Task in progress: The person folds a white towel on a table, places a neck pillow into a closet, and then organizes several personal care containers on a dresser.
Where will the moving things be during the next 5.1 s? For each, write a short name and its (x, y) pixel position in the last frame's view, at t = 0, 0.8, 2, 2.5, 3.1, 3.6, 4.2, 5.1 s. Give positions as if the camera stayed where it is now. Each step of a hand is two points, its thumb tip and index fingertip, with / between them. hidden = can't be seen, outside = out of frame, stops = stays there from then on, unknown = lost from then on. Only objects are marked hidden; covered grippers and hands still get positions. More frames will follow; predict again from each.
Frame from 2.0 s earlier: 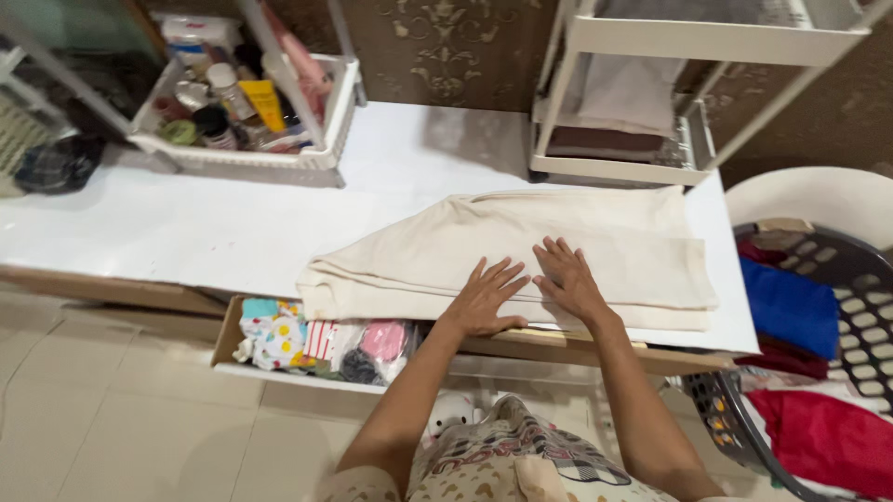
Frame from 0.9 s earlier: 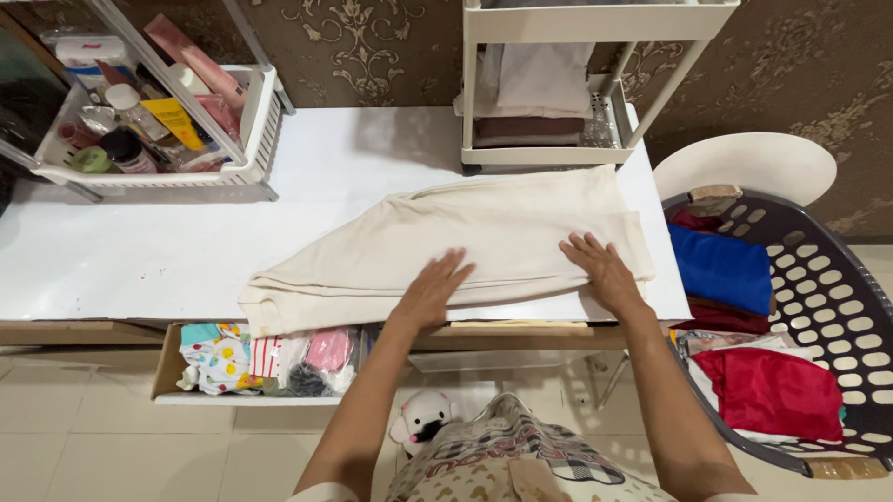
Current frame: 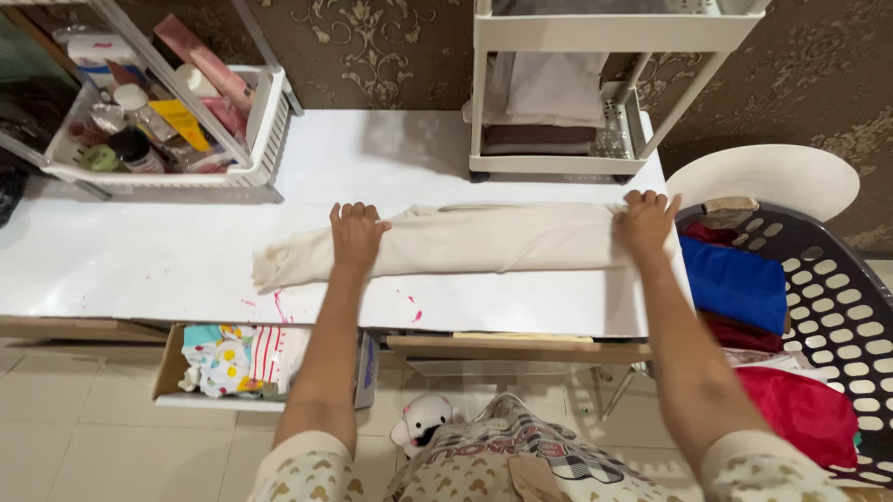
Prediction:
cream-white cloth: (467, 240) (470, 238) (470, 242) (459, 244) stops
left hand: (390, 226)/(376, 222) (472, 235)/(470, 199) (519, 238)/(521, 214) (518, 240)/(516, 212) (402, 249)/(390, 218) (273, 249)/(223, 248) (277, 241)/(273, 247) (403, 212)/(383, 211)
right hand: (613, 221)/(622, 211) (569, 227)/(575, 210) (693, 240)/(705, 244) (551, 259)/(551, 231) (595, 234)/(608, 215) (397, 273)/(388, 245) (386, 278)/(382, 250) (386, 291)/(393, 273)

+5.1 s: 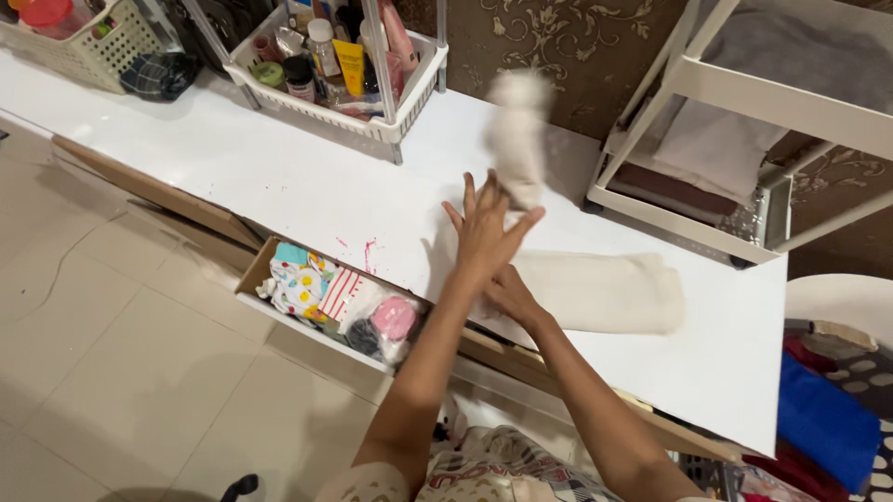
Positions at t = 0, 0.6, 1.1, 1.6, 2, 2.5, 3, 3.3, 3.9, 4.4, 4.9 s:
cream-white cloth: (537, 258) (474, 207) (271, 217) (124, 289) (97, 271) (93, 244) (6, 216) outside outside outside outside
left hand: (529, 213)/(505, 204) (416, 220)/(423, 212) (27, 264)/(63, 219) outside outside outside outside outside outside outside outside
right hand: (472, 278)/(480, 265) (476, 231)/(471, 188) (159, 250)/(170, 169) outside outside outside/(10, 139) outside outside outside outside outside

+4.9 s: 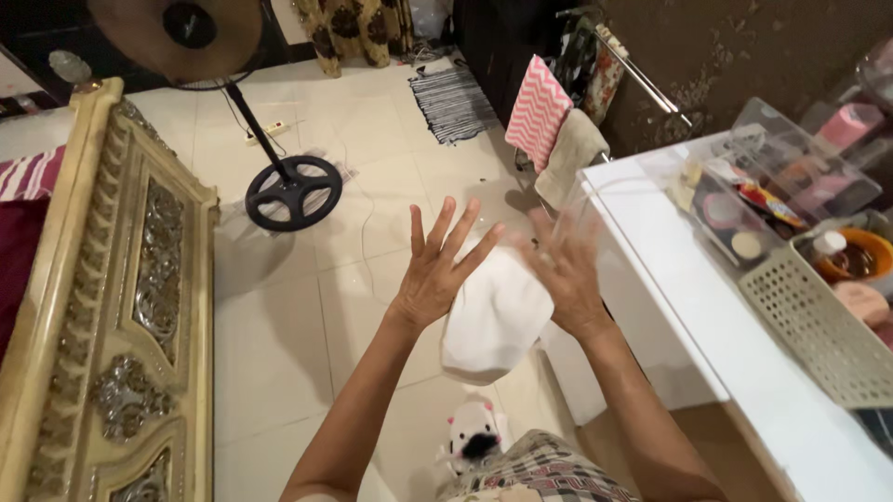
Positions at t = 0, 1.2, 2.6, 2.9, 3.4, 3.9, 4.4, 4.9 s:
cream-white cloth: (494, 310) (385, 100) (536, 13) outside outside outside outside (622, 6)
left hand: (464, 251)/(495, 226) (375, 77)/(362, 17) outside outside outside outside outside (614, 2)/outside
right hand: (520, 274)/(523, 232) (416, 75)/(414, 29) (542, 41)/(558, 34) outside outside outside outside (625, 21)/(639, 1)

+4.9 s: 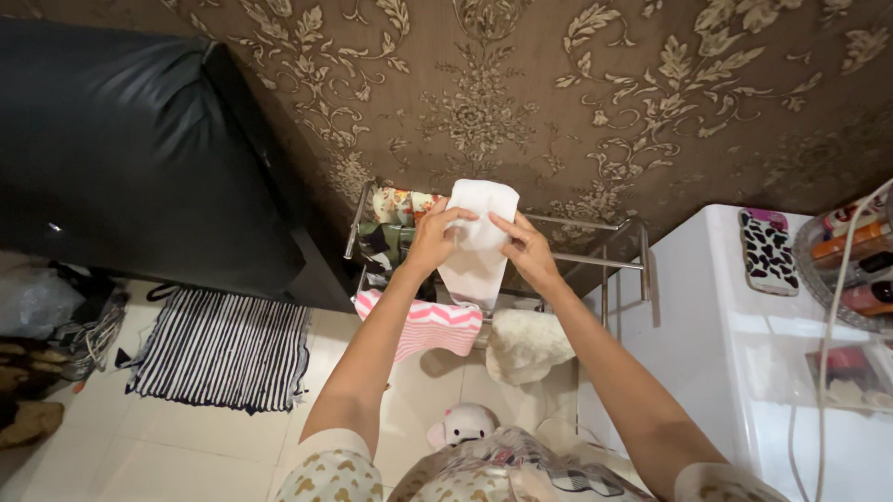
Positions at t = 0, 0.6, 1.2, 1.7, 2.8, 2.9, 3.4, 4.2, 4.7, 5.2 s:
cream-white cloth: (477, 237) (479, 248) (476, 263) (477, 267) (466, 264) (465, 263) (454, 262) (467, 259) (467, 259) hidden
left hand: (452, 236)/(474, 217) (460, 273)/(472, 229) (471, 268)/(471, 226) (467, 265)/(470, 231) (453, 270)/(461, 241) (450, 269)/(459, 238) (420, 243)/(426, 233) (606, 316)/(622, 277) (875, 491)/outside outside
right hand: (504, 251)/(491, 216) (488, 277)/(486, 226) (484, 264)/(483, 229) (480, 266)/(481, 232) (478, 267)/(486, 227) (480, 265)/(487, 228) (473, 266)/(484, 228) (622, 332)/(636, 296) (857, 497)/(885, 468) outside

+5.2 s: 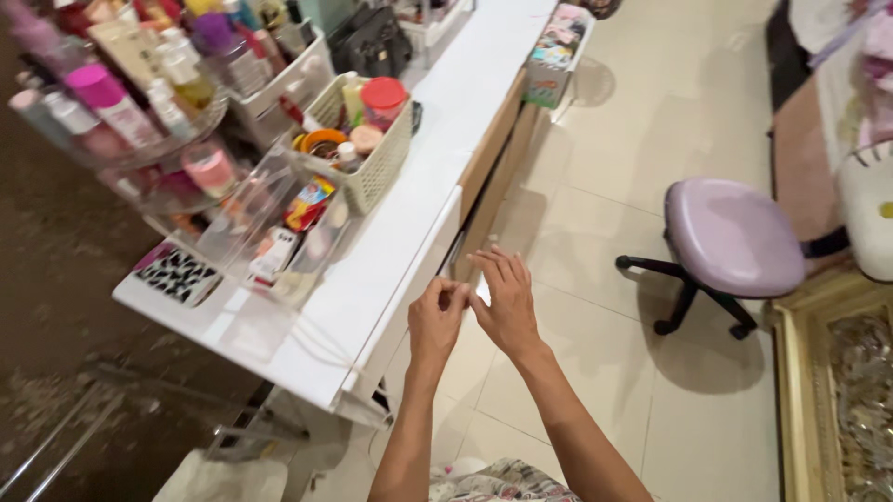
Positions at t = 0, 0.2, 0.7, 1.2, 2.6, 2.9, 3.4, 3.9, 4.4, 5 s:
left hand: (470, 284)/(463, 287) (476, 276)/(474, 289) (500, 232)/(496, 252) (525, 122)/(513, 97) (681, 13)/outside (688, 2)/outside outside outside outside outside
right hand: (469, 290)/(472, 257) (480, 284)/(489, 253) (503, 247)/(514, 213) (553, 131)/(561, 101) (716, 6)/outside outside outside outside outside outside

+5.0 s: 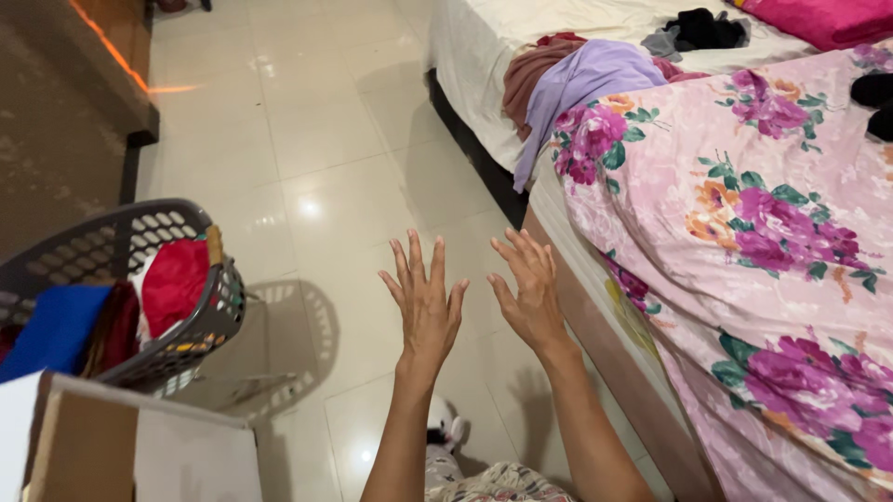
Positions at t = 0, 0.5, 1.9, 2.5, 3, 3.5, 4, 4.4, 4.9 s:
lavender garment: (586, 84) (586, 84) (586, 84) (586, 84) (586, 84) (607, 80) (610, 17) (602, 10) (604, 27)
left hand: (466, 283)/(441, 241) (447, 164)/(428, 123) (553, 55)/(547, 22) (563, 46)/(560, 18) (551, 24)/outside (538, 29)/(539, 3) (570, 37)/(564, 8) outside/(560, 9) (568, 40)/(570, 47)
right hand: (491, 278)/(495, 241) (467, 152)/(470, 123) (582, 49)/(586, 29) (585, 44)/(591, 26) (569, 47)/(577, 33) (562, 73)/(568, 75) outside (574, 26)/(577, 22) (575, 33)/(578, 10)

